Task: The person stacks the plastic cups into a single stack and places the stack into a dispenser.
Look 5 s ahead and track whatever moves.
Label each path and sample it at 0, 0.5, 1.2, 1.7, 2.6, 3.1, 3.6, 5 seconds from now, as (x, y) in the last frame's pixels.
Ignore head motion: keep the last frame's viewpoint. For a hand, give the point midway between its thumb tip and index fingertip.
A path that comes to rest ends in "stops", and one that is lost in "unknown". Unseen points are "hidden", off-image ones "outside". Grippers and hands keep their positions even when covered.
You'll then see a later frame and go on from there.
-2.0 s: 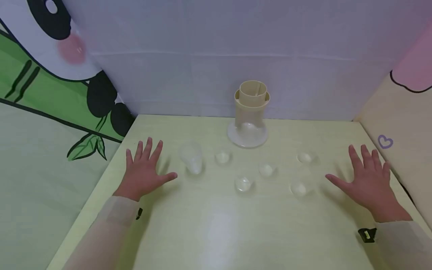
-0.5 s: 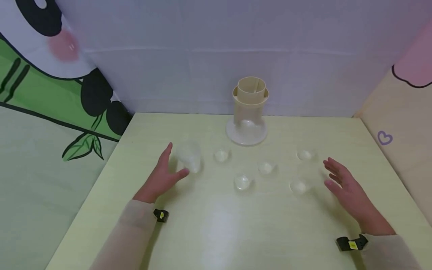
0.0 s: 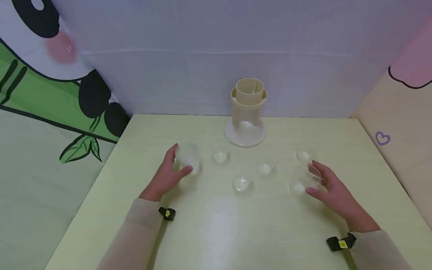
clear plastic cup: (302, 181) (302, 180) (303, 180) (304, 178) (306, 168) (285, 157) (260, 153) (204, 131)
right hand: (302, 174) (294, 175) (295, 174) (298, 173) (296, 160) (274, 153) (250, 151) (193, 125)

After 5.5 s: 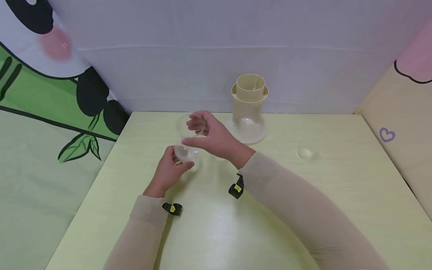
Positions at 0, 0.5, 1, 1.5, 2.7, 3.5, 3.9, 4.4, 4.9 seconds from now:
clear plastic cup: (192, 133) (185, 134) (186, 140) (187, 149) (188, 151) hidden hidden hidden hidden
right hand: (182, 127) (174, 128) (175, 134) (178, 141) (183, 139) (225, 128) (270, 125) (301, 131) (316, 133)

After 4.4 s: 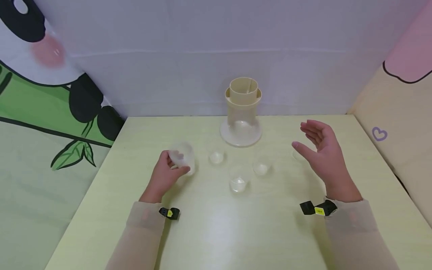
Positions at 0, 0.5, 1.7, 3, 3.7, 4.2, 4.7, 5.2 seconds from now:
clear plastic cup: (303, 147) (303, 147) (303, 147) (304, 145) (308, 139) (308, 134) (303, 131) (290, 128)
right hand: (293, 132) (309, 134) (308, 135) (298, 139) (302, 132) (300, 126) (293, 123) (280, 121)

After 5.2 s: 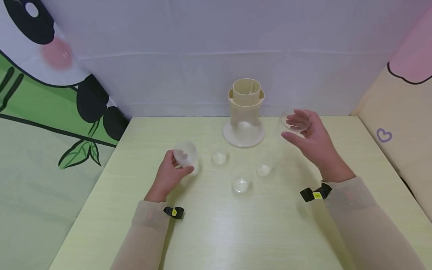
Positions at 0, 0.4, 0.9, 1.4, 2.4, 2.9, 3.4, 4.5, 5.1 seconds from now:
clear plastic cup: (293, 128) (281, 126) (253, 127) (228, 128) (202, 134) (193, 136) (188, 135) (182, 135) (182, 141)
right hand: (283, 122) (270, 120) (243, 123) (218, 124) (193, 130) (185, 132) (181, 132) (174, 131) (174, 137)

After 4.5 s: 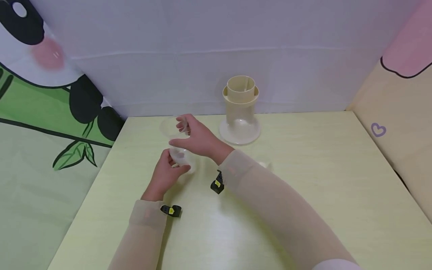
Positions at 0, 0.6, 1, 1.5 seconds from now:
clear plastic cup: (177, 134) (177, 140) (180, 146) (182, 152)
right hand: (169, 131) (169, 137) (171, 140) (175, 143)

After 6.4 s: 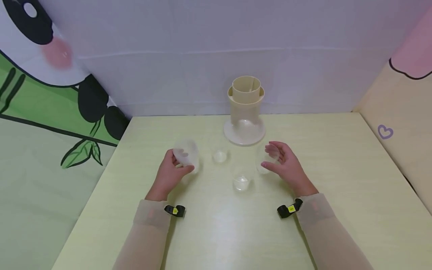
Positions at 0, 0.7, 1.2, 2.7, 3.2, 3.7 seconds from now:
clear plastic cup: (267, 160) (268, 158) (267, 156) (260, 136) (246, 130) (225, 133)
right hand: (260, 152) (260, 151) (260, 148) (250, 131) (236, 126) (215, 127)

